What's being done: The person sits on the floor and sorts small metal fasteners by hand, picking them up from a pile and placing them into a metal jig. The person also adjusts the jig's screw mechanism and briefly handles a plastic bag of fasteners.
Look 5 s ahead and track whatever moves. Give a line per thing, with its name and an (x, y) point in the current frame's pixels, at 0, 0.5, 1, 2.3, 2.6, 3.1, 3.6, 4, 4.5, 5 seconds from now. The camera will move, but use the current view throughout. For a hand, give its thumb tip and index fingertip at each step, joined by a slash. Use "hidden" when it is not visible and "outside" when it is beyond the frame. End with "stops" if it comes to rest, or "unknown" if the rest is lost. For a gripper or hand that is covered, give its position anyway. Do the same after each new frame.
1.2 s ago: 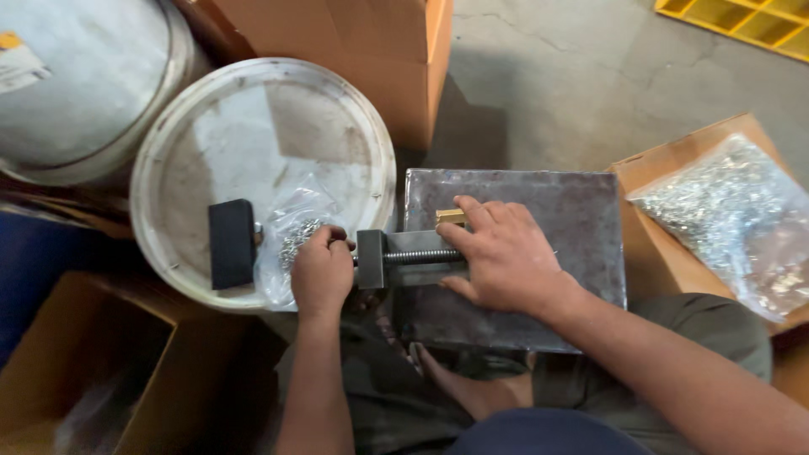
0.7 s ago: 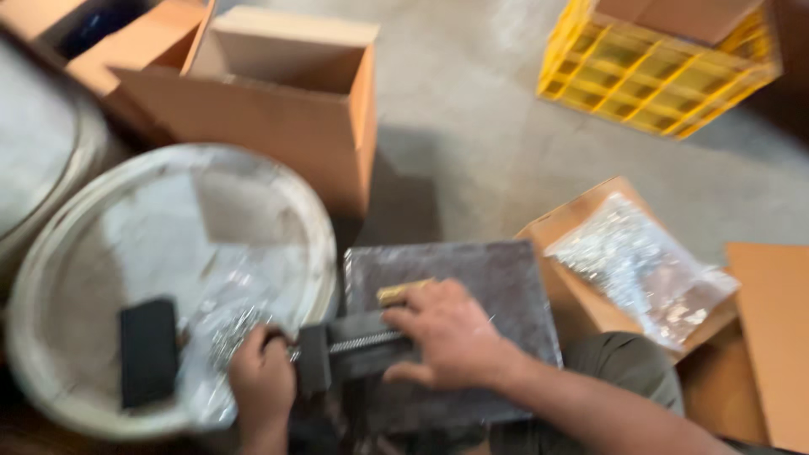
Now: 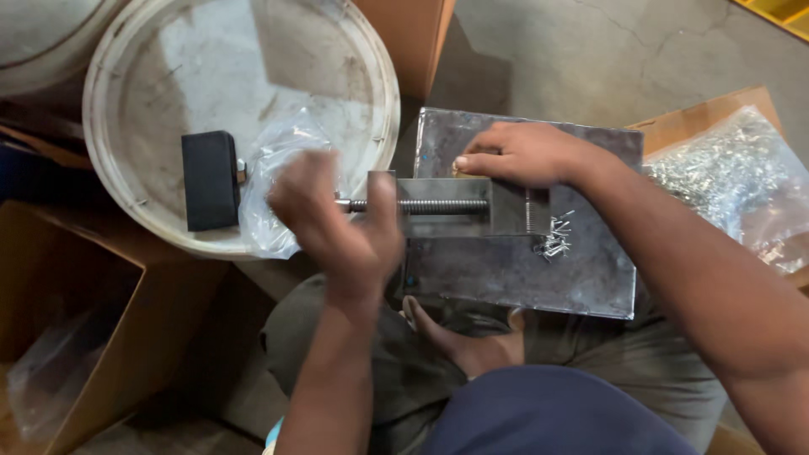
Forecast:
short brass bar: (460, 166) (457, 161) (575, 123) hidden hidden hidden hidden hidden hidden hidden
left hand: (394, 190)/(343, 166) (561, 238)/(489, 174) (562, 243)/(487, 170) (563, 241)/(488, 175) (562, 239)/(487, 173) (559, 239)/(485, 173) (558, 242)/(488, 168) (558, 242)/(488, 170) (552, 237)/(487, 169) (554, 233)/(488, 167)
right hand: (466, 169)/(470, 164) (468, 154)/(487, 171) (583, 92)/(576, 84) (604, 141)/(579, 190) (574, 146)/(564, 189) (613, 159)/(589, 199) (594, 173)/(579, 208) (600, 159)/(582, 200) (609, 198)/(587, 230) (598, 201)/(579, 233)

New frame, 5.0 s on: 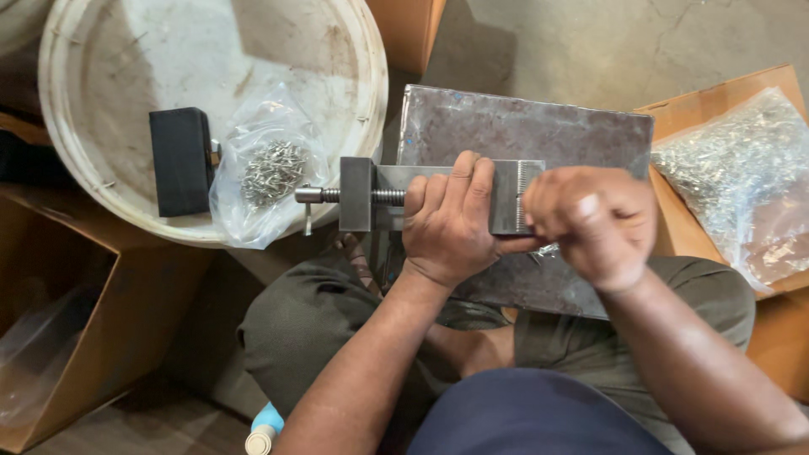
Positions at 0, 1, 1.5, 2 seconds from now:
steel screw vise jig: (427, 197) (432, 197) (432, 200) (444, 217)
left hand: (549, 232)/(480, 157) (556, 235)/(485, 162) (551, 243)/(485, 167) (522, 254)/(479, 176)
right hand: (595, 203)/(574, 236) (581, 127)/(565, 176) (519, 69)/(529, 80) (441, 171)/(443, 156)

